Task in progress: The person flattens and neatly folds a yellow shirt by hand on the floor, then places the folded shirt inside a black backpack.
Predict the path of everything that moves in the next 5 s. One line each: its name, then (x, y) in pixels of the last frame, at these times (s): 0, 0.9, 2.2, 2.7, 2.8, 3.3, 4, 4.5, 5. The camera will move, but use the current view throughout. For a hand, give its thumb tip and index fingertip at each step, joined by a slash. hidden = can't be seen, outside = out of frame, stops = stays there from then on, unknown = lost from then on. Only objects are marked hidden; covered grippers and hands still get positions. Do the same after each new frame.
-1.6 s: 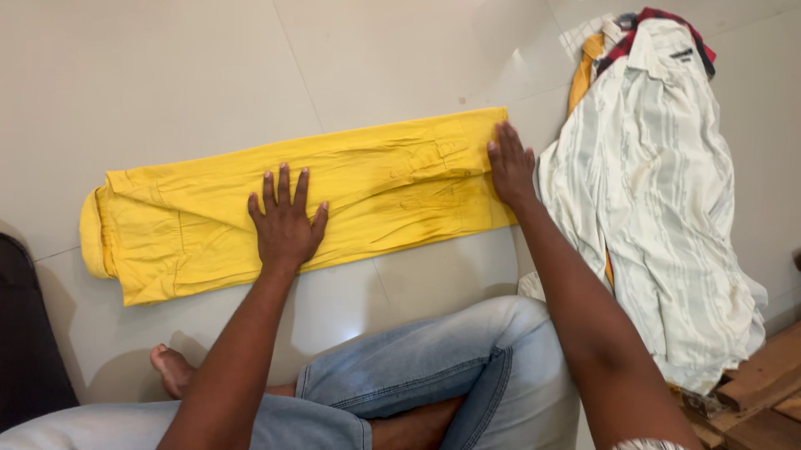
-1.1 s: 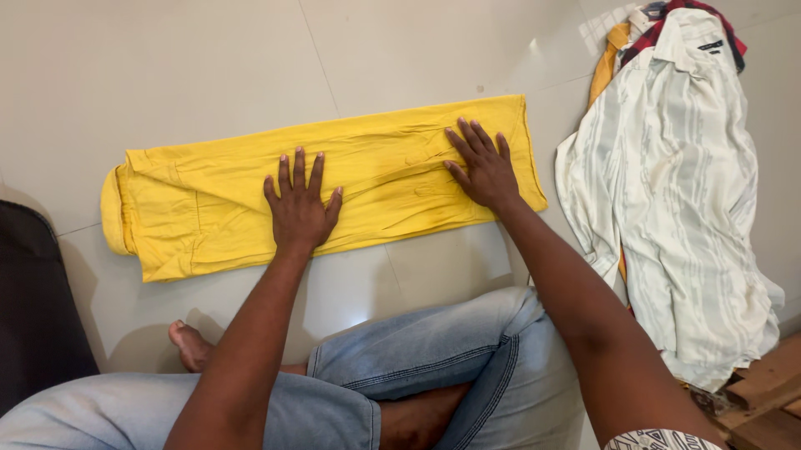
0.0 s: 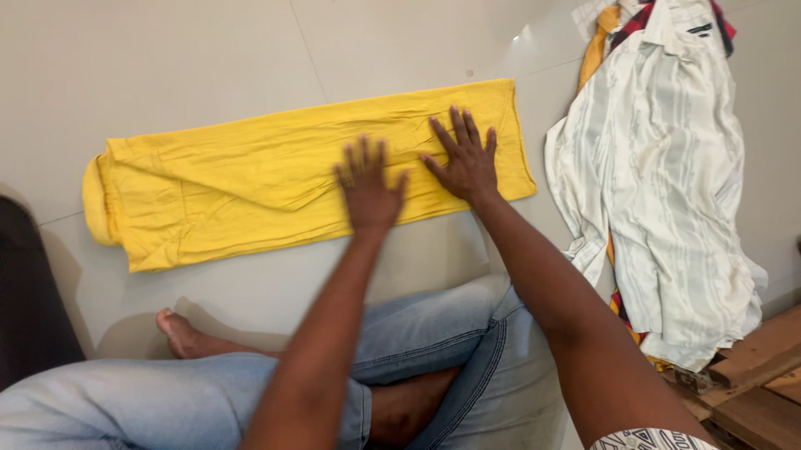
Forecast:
yellow button-up shirt: (315, 175) (315, 175) (320, 198) (321, 198) (320, 198) (311, 196) (244, 203) (253, 199) (250, 200)
left hand: (402, 173)/(376, 141) (217, 203)/(183, 173) (360, 213)/(340, 172) (360, 213)/(341, 172) (360, 213)/(341, 172) (359, 195)/(343, 161) (293, 163)/(323, 158) (289, 173)/(307, 168) (293, 172)/(307, 169)
right hand: (423, 160)/(434, 119) (427, 166)/(439, 126) (504, 149)/(510, 158) (487, 176)/(497, 144) (488, 174)/(497, 148) (487, 165)/(493, 135) (393, 144)/(386, 130) (378, 155)/(392, 120) (379, 156)/(390, 119)

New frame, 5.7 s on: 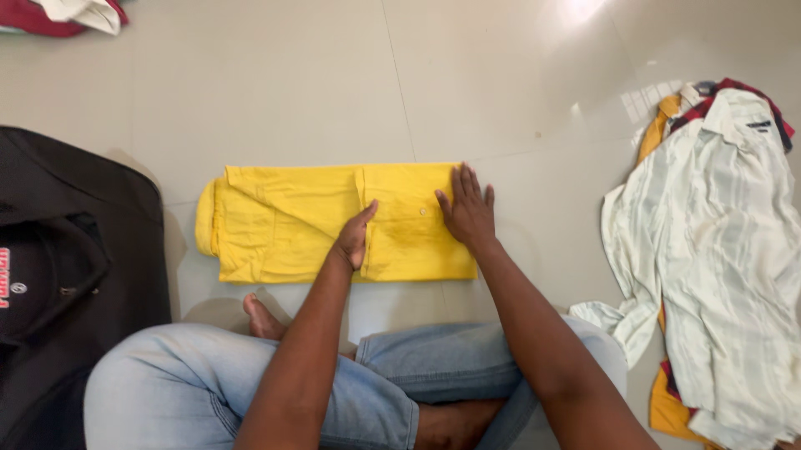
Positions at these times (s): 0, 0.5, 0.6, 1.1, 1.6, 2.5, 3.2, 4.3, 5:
yellow button-up shirt: (340, 222) (341, 221) (340, 219) (338, 219) (339, 220) (358, 229) (362, 232) (398, 219) (402, 218)
left hand: (377, 202)/(394, 206) (389, 206)/(389, 194) (385, 203)/(384, 191) (377, 200)/(387, 194) (367, 188)/(361, 164) (394, 249)/(376, 231) (400, 236)/(386, 206) (334, 193)/(372, 185) (371, 196)/(359, 175)
right hand: (439, 192)/(457, 165) (421, 209)/(432, 180) (427, 203)/(436, 176) (424, 201)/(435, 171) (418, 210)/(426, 180) (482, 203)/(484, 196) (479, 210)/(481, 214) (436, 194)/(441, 183) (433, 208)/(448, 184)

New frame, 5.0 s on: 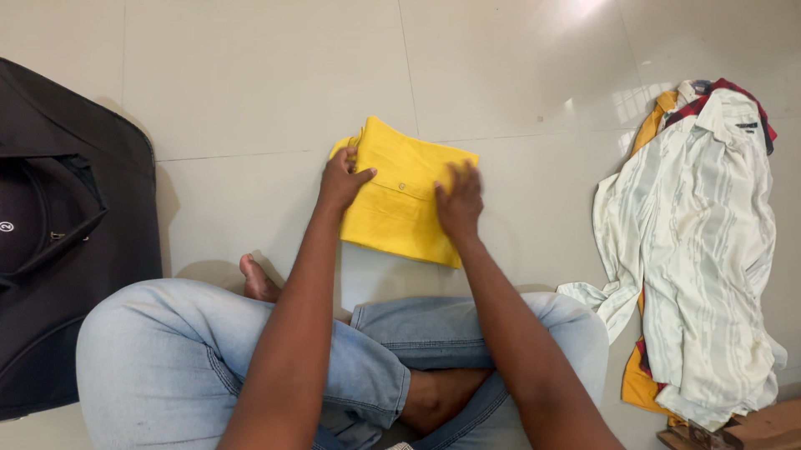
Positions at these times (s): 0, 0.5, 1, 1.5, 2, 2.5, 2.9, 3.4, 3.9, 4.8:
yellow button-up shirt: (404, 194) (402, 191) (419, 214) (422, 219) (418, 217) (416, 214) (416, 218) (409, 227) (410, 236) (412, 240)
left hand: (376, 169)/(364, 147) (374, 159)/(372, 161) (352, 143)/(389, 149) (379, 166)/(361, 163) (374, 171)/(357, 176) (378, 237)/(364, 234) (371, 236)/(353, 241) (364, 250)/(350, 245) (369, 175)/(349, 173) (387, 159)/(370, 156)
right hand: (435, 187)/(452, 164) (435, 190)/(432, 173) (395, 284)/(374, 258) (473, 191)/(483, 188) (472, 189)/(481, 188) (465, 241)/(480, 235) (471, 239)/(478, 239) (464, 256)/(472, 254) (464, 181)/(476, 184) (432, 175)/(438, 165)

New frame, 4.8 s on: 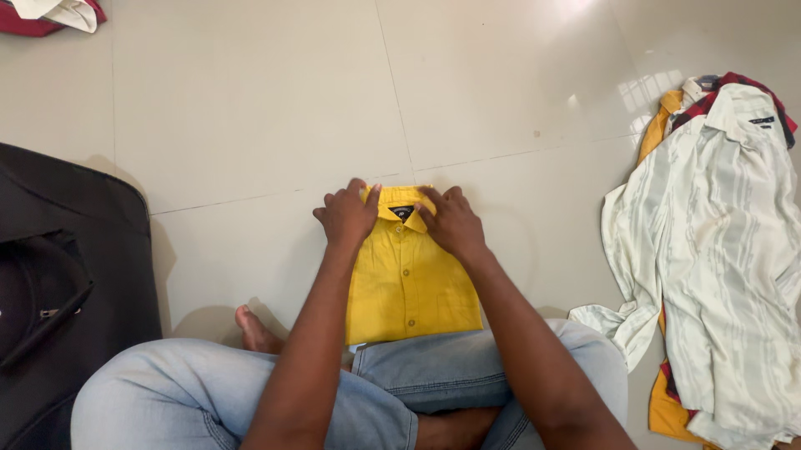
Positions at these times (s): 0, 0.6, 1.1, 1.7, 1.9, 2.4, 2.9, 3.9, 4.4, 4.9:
yellow button-up shirt: (409, 269) (414, 270) (417, 273) (418, 271) (417, 268) (419, 269) (417, 268) (402, 241) stops
left hand: (375, 191)/(360, 189) (378, 188)/(380, 192) (383, 200)/(386, 201) (379, 203)/(379, 193) (371, 202)/(374, 187) (375, 221)/(392, 202) (397, 214)/(388, 215) (381, 197)/(345, 173) (404, 272)/(376, 231) (383, 284)/(370, 269)
right hand: (420, 205)/(427, 193) (438, 227)/(436, 200) (450, 203)/(450, 207) (438, 196)/(441, 194) (440, 206)/(437, 189) (430, 230)/(403, 215) (418, 227)/(413, 221) (422, 207)/(438, 175) (430, 239)/(429, 233) (414, 274)/(412, 253)

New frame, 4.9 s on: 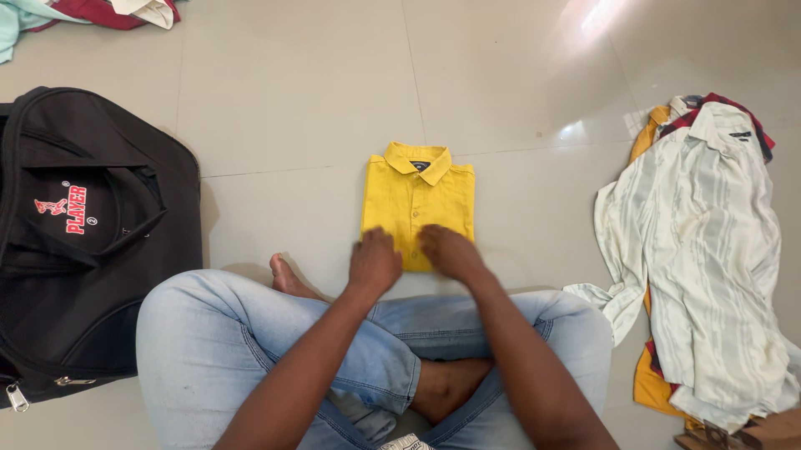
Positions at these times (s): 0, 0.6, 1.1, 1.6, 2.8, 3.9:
black backpack with red logo: (90, 238) (90, 238) (90, 238) (90, 238) (90, 238) (204, 130)
left hand: (399, 256)/(388, 243) (366, 223)/(358, 229) (360, 227)/(353, 227) (382, 230)/(355, 227) (297, 234)/(274, 216) (207, 114)/(186, 111)
right hand: (427, 247)/(426, 230) (471, 218)/(476, 214) (473, 211)/(474, 211) (455, 215)/(462, 216) (428, 212)/(436, 207) (425, 211)/(437, 207)

